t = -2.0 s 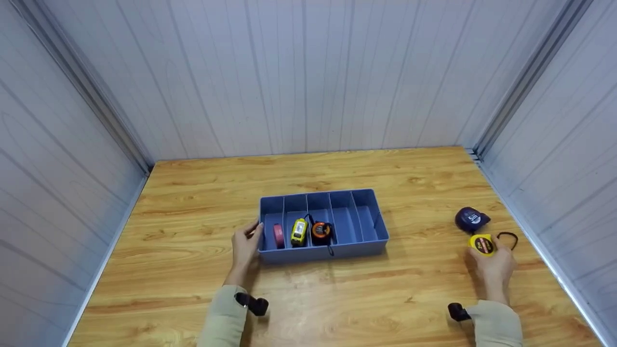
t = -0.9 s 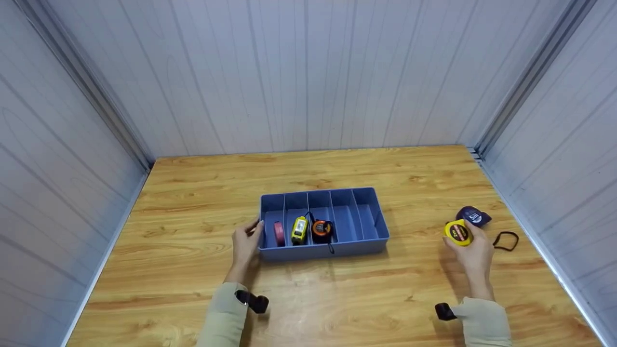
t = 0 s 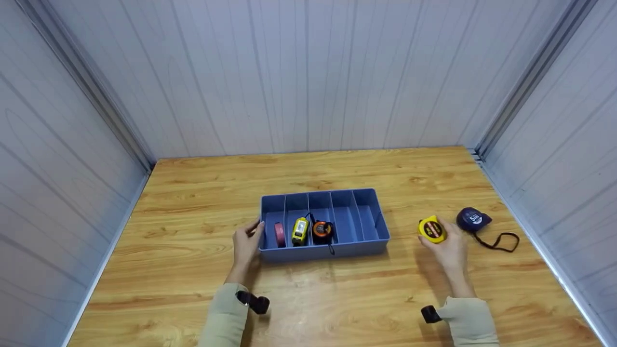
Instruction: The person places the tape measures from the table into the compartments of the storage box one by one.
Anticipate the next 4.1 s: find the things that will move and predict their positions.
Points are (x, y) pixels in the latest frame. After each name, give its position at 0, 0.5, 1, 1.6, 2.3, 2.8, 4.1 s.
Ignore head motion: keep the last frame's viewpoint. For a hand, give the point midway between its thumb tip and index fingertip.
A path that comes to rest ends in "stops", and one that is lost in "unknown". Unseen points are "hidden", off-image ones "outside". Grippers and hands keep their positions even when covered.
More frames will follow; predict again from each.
yellow tape measure with black label: (433, 229) (417, 229) (403, 227) (384, 226) (366, 223) (357, 220) (346, 217)
right hand: (427, 226) (411, 226) (396, 224) (377, 222) (359, 219) (349, 217) (339, 213)

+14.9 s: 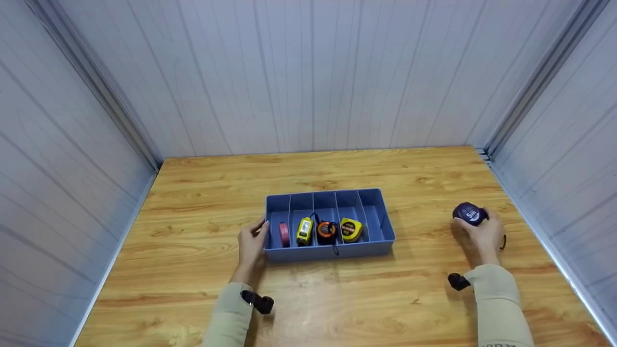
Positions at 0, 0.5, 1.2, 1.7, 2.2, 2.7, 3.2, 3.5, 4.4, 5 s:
dark blue tape measure with strap: (469, 214) (460, 213) (448, 211) (438, 211) (426, 211) (414, 211) (405, 212) (399, 213) (386, 212) (384, 211)
right hand: (468, 212) (460, 211) (448, 210) (437, 209) (424, 209) (412, 208) (403, 209) (397, 210) (382, 210) (380, 208)

